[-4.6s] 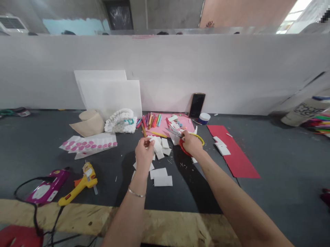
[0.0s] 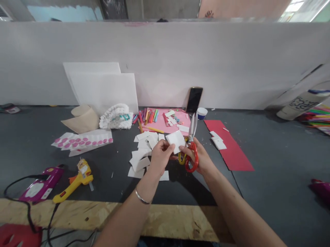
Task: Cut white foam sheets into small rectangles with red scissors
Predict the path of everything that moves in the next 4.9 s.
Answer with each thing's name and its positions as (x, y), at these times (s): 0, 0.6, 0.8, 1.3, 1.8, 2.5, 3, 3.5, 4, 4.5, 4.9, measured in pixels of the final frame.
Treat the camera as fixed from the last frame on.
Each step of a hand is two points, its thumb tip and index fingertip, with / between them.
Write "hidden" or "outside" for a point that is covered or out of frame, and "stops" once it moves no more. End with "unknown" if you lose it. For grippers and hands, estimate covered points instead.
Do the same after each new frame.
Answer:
scissors with red and yellow handles: (191, 145) (194, 144) (193, 144) (193, 145) (193, 154) (196, 150) (198, 143) (197, 146) (194, 154) (188, 154) (186, 155)
white foam piece: (176, 141) (179, 140) (179, 140) (167, 134) (166, 132) (165, 132) (181, 144) (168, 134) (169, 134) (167, 134) (165, 134)
left hand: (166, 142)/(158, 147) (166, 143)/(161, 146) (166, 143)/(162, 146) (154, 137)/(150, 141) (152, 136)/(147, 140) (153, 137)/(148, 139) (169, 147)/(162, 149) (154, 138)/(148, 141) (155, 138)/(150, 141) (153, 139)/(148, 141) (152, 137)/(147, 141)
right hand: (168, 146)/(170, 139) (171, 142)/(172, 138) (171, 142)/(172, 137) (173, 144)/(172, 143) (172, 157)/(173, 157) (179, 152)/(177, 151) (172, 143)/(174, 137) (179, 146)/(176, 143) (173, 155)/(172, 159) (168, 153)/(174, 161) (164, 153)/(171, 160)

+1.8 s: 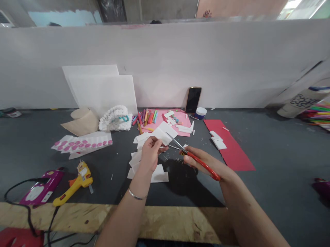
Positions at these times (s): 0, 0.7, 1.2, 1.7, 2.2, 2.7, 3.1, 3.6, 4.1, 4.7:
scissors with red and yellow handles: (191, 154) (195, 151) (197, 144) (196, 146) (192, 155) (187, 155) (184, 156) (182, 155) stops
white foam piece: (165, 133) (164, 133) (180, 145) (167, 134) (168, 135) (166, 135) (164, 135) (165, 137) stops
left hand: (151, 138)/(146, 141) (151, 138)/(147, 141) (168, 148)/(161, 150) (153, 139)/(147, 142) (154, 139)/(149, 142) (152, 140)/(147, 142) (151, 138)/(146, 142) (152, 140)/(148, 143) (155, 142)/(151, 145) (154, 141)/(150, 145)
right hand: (171, 158)/(172, 158) (178, 153)/(176, 152) (171, 144)/(173, 138) (178, 147)/(175, 143) (172, 156)/(172, 160) (167, 154)/(173, 162) (163, 154)/(170, 161) (162, 154)/(167, 161) (161, 154)/(167, 160) (159, 152)/(168, 161)

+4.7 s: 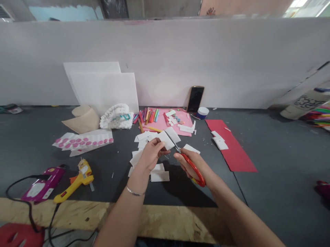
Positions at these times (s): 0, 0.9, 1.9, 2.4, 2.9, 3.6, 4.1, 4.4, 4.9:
scissors with red and yellow handles: (184, 156) (198, 147) (204, 147) stops
white foam piece: (168, 139) (166, 143) (165, 142) (166, 142) (163, 144) (189, 133) (174, 142) (169, 153) (170, 154)
left hand: (155, 141)/(151, 144) (156, 142)/(151, 144) (158, 141)/(154, 142) (157, 141)/(155, 142) (150, 140)/(149, 140) (165, 132)/(161, 129) (160, 134)/(159, 136) (156, 146)/(157, 148) (155, 150)/(159, 151)
right hand: (160, 152)/(170, 160) (185, 147)/(187, 140) (156, 144)/(159, 145) (157, 145)/(157, 146) (160, 144)/(160, 142) (177, 132)/(178, 132) (163, 142)/(164, 144) (159, 152)/(162, 156) (159, 155)/(163, 151)

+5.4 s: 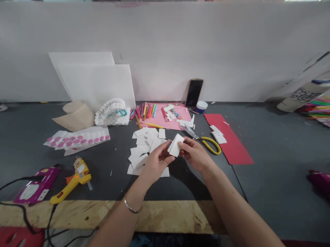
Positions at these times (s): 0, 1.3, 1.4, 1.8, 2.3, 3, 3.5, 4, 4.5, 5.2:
left hand: (162, 155)/(159, 140) (156, 149)/(154, 139) (155, 148)/(153, 139) (153, 146)/(152, 136) (154, 147)/(155, 139) (157, 147)/(157, 142) (163, 158)/(156, 140) (160, 154)/(156, 142) (156, 146)/(156, 146) (155, 147)/(154, 146)
right hand: (166, 142)/(166, 143) (162, 143)/(163, 131) (162, 143)/(162, 131) (162, 143)/(164, 130) (162, 143)/(164, 130) (164, 141)/(163, 135) (166, 140)/(162, 140) stops

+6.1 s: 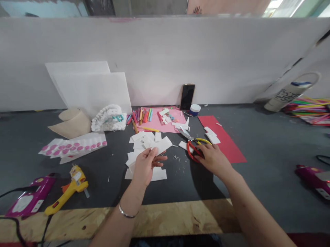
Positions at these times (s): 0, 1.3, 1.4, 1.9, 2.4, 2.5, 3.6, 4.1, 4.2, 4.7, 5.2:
scissors with red and yellow handles: (193, 142) (186, 160) (186, 160) (186, 161) (186, 159) (186, 157) (191, 146) (190, 148) (191, 147) (189, 151) (190, 151)
white foam piece: (161, 146) (159, 142) (159, 142) (159, 142) (159, 143) (160, 143) (177, 168) stops
white foam strip: hidden hidden hidden hidden hidden hidden (152, 151) (155, 148) (158, 148) (178, 160) (173, 156)
left hand: (146, 145)/(149, 146) (143, 144)/(143, 147) (144, 144)/(144, 148) (145, 144)/(144, 148) (146, 145)/(146, 147) (146, 145)/(146, 147) (161, 165)/(163, 166) (139, 153)/(140, 154) (141, 152)/(142, 154) (162, 161)/(159, 163) (156, 152)/(154, 152)
right hand: (185, 153)/(184, 147) (166, 163)/(169, 162) (166, 163)/(168, 162) (163, 161)/(170, 163) (164, 157)/(169, 161) (166, 156)/(171, 158) (177, 148)/(177, 141) (175, 149)/(176, 142) (175, 149)/(177, 141) (170, 155)/(171, 148) (168, 154)/(170, 145)

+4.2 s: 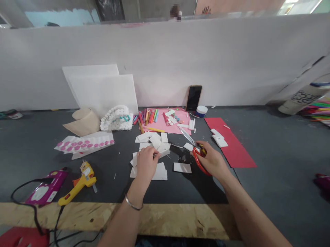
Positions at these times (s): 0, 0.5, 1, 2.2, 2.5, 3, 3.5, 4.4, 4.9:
scissors with red and yellow handles: (197, 150) (194, 153) (195, 153) (196, 153) (197, 151) (197, 151) (195, 153) (191, 161) (192, 162)
white foam strip: (162, 149) (182, 162) (178, 158) (179, 156) (180, 156) (180, 156) (178, 157) (164, 144) (165, 144)
left hand: (146, 152)/(146, 154) (167, 162)/(164, 164) (161, 153)/(158, 153) (162, 154)/(162, 150) (163, 155)/(164, 151) (162, 155)/(163, 152) (164, 157)/(161, 157) (150, 146)/(147, 147) (150, 147)/(147, 147)
right hand: (180, 150)/(182, 143) (174, 156)/(176, 149) (173, 156)/(175, 147) (172, 158)/(177, 146) (173, 157)/(178, 145) (174, 156)/(178, 145) (172, 157)/(177, 147) (171, 164)/(170, 156) (171, 163)/(171, 159)

